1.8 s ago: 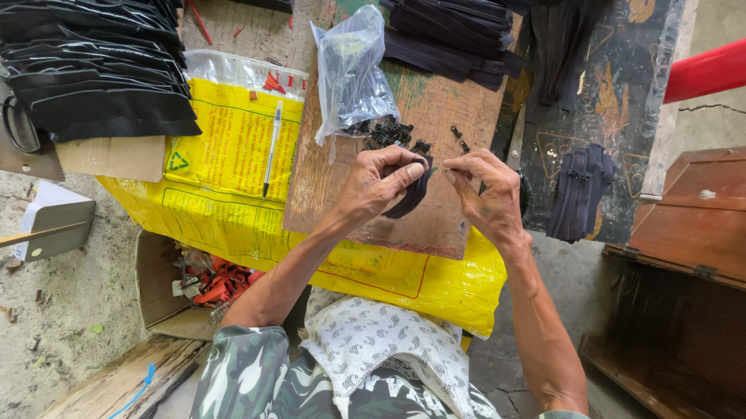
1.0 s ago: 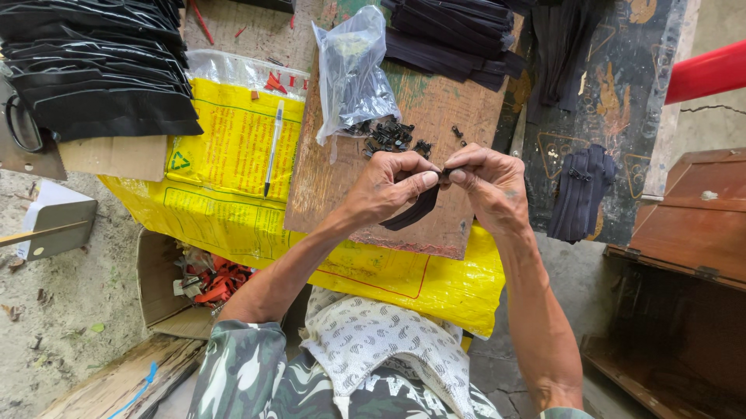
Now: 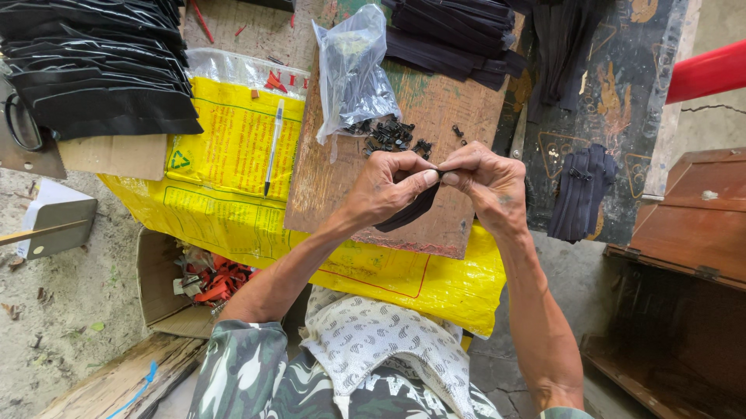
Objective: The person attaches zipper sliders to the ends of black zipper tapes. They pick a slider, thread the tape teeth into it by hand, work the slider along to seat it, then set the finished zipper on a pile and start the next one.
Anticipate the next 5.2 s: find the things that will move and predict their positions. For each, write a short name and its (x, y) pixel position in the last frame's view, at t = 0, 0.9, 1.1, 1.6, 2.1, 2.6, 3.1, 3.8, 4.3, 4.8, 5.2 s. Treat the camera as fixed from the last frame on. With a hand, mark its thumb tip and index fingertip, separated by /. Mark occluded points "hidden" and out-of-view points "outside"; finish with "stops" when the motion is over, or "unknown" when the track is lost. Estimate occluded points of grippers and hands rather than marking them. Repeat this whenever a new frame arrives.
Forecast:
black zipper tape: (417, 206) (453, 231) (442, 236) (437, 160) (449, 161) (475, 159) (490, 164) (524, 197) (549, 206) (560, 232) (580, 236)
small black zipper slider: (441, 175) (462, 206) (452, 213) (446, 129) (468, 139) (492, 138) (510, 136) (545, 175) (560, 187) (579, 209) (595, 214)
left hand: (430, 178)/(433, 180) (453, 205)/(451, 209) (444, 220)/(441, 219) (437, 141)/(429, 147) (463, 133)/(465, 138) (486, 131)/(490, 131) (504, 132)/(504, 133) (537, 167)/(536, 170) (553, 186)/(553, 186) (569, 207)/(559, 210) (589, 208)/(587, 207)
right hand: (440, 180)/(440, 169) (474, 218)/(481, 182) (461, 230)/(468, 190) (456, 149)/(457, 115) (475, 144)/(480, 119) (499, 140)/(501, 118) (515, 139)/(516, 119) (553, 179)/(552, 156) (569, 191)/(572, 172) (587, 210)/(589, 195) (602, 219)/(608, 190)

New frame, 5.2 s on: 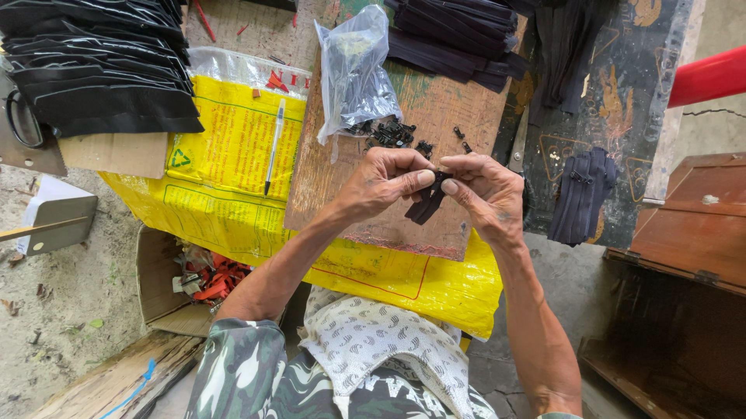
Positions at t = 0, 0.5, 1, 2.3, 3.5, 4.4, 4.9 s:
black zipper tape: (428, 201) (429, 206) (439, 204) (465, 215) (542, 209) outside (726, 68)
small black zipper slider: (438, 183) (451, 172) (457, 183) (480, 193) hidden outside outside
left hand: (429, 177)/(435, 178) (439, 168)/(445, 170) (448, 179)/(452, 180) (471, 189)/(474, 191) (562, 180)/(550, 193) outside outside/(744, 16)
right hand: (444, 187)/(447, 164) (454, 178)/(455, 157) (464, 188)/(462, 168) (486, 201)/(486, 181) (559, 183)/(568, 178) outside outside

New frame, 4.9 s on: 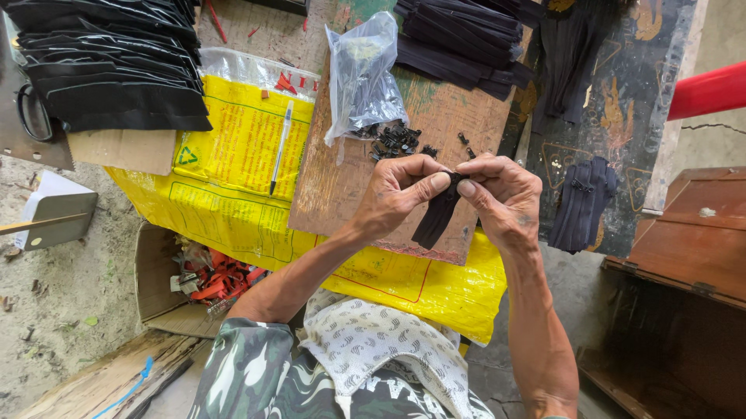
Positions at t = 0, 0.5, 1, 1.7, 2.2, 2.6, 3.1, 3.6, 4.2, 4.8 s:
black zipper tape: (438, 213) (431, 190) (409, 178) (407, 157) (394, 160) (384, 162) (381, 162) (380, 161) (379, 147) (374, 152)
small black zipper slider: (455, 178) (444, 161) (419, 158) (417, 139) (403, 144) (393, 144) (390, 143) (389, 146) (384, 136) (378, 137)
left hand: (445, 182)/(451, 181) (434, 165)/(437, 169) (414, 157)/(416, 160) (412, 139)/(413, 144) (397, 143)/(396, 148) (386, 142)/(386, 149) (385, 142)/(385, 149) (382, 142)/(382, 149) (380, 131)/(382, 136) (380, 127)/(382, 133)
right hand: (464, 188)/(468, 171) (448, 171)/(452, 158) (422, 163)/(424, 152) (420, 145)/(423, 137) (406, 146)/(408, 141) (395, 148)/(401, 141) (392, 147)/(396, 144) (392, 145)/(394, 145) (383, 141)/(393, 135) (378, 142)/(381, 134)

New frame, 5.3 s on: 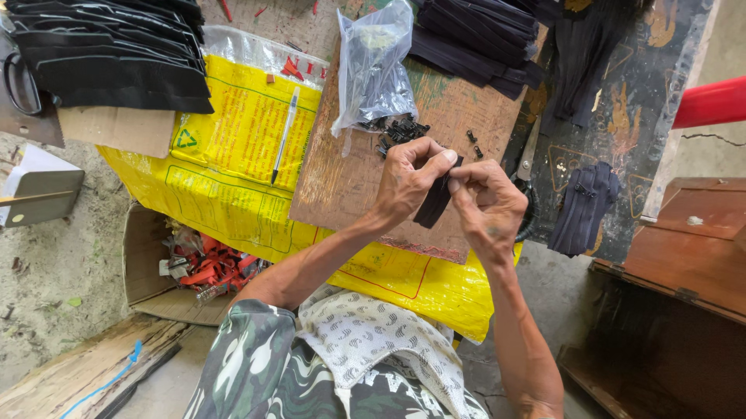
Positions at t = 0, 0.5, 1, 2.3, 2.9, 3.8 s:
black zipper tape: (437, 196) (422, 203) (428, 208) (438, 195) (438, 195) (432, 202)
small black zipper slider: (449, 176) (418, 190) (421, 179) (468, 182) (461, 170) (449, 192)
left hand: (451, 155)/(449, 167) (418, 166)/(417, 179) (419, 159)/(421, 170) (460, 172)/(467, 172) (456, 186)/(467, 163) (445, 170)/(450, 174)
right hand: (449, 182)/(454, 174) (425, 194)/(429, 190) (425, 182)/(428, 179) (472, 177)/(480, 178) (473, 166)/(478, 167) (459, 187)/(454, 187)

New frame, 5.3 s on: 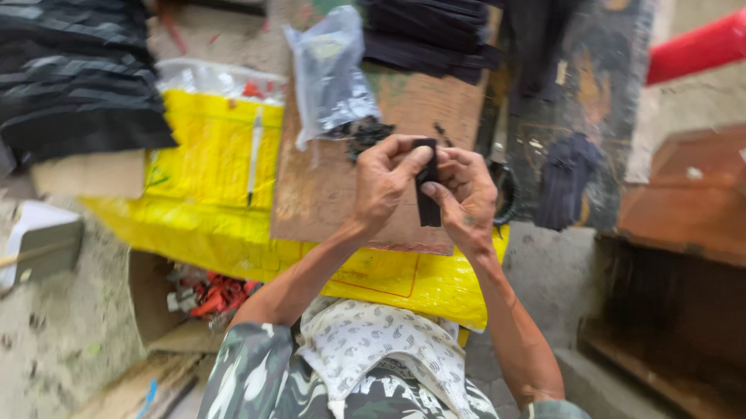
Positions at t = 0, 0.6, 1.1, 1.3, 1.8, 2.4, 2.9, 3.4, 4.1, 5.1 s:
black zipper tape: (427, 184) (565, 189) (555, 175) stops
black zipper tape: hidden (422, 53) (422, 53) (422, 53) (394, 35) (401, 182) (395, 205) (392, 203) (388, 186) (367, 188)
left hand: (424, 150)/(426, 139) (401, 164)/(403, 150) (339, 143)/(342, 133) (354, 148)/(356, 137) (338, 130)/(339, 117) (396, 186)/(402, 173) (400, 176)/(401, 169) (390, 171)/(389, 169) (393, 186)/(388, 167) (365, 158)/(369, 157)
right hand: (426, 187)/(442, 154) (580, 175)/(602, 165) (522, 134)/(528, 125) (453, 76)/(455, 67) (427, 38)/(432, 25) (413, 159)/(415, 146) (409, 181)/(410, 170) (403, 170)/(399, 168) (407, 162)/(402, 163) (434, 131)/(435, 122)

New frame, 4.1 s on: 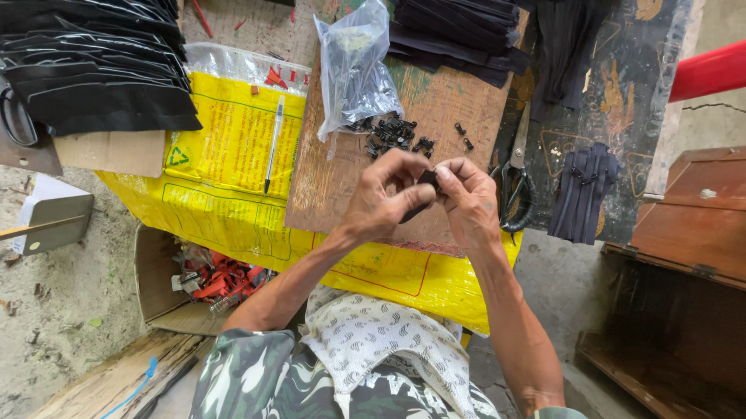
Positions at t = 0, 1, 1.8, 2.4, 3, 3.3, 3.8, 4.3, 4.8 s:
black zipper tape: (422, 193) (400, 194) (405, 186) (425, 196) (426, 198) (426, 198) (427, 192) (438, 179) (438, 187)
small black zipper slider: hidden (470, 138) (439, 158) (449, 161) (450, 163) (450, 162) (450, 151) (447, 149) (449, 164)
left hand: (431, 195)/(427, 176) (403, 165)/(406, 164) (406, 160)/(410, 158) (437, 166)/(442, 168) (441, 168)/(445, 173) (441, 167)/(444, 172) (439, 163)/(440, 167) (435, 156)/(436, 161) (436, 169)/(436, 171)
right hand: (444, 171)/(438, 171) (470, 141)/(473, 133) (447, 161)/(441, 154) (464, 158)/(458, 150) (461, 160)/(458, 151) (462, 160)/(460, 150) (451, 161)/(452, 150) (452, 165)/(460, 135) (451, 179)/(456, 141)

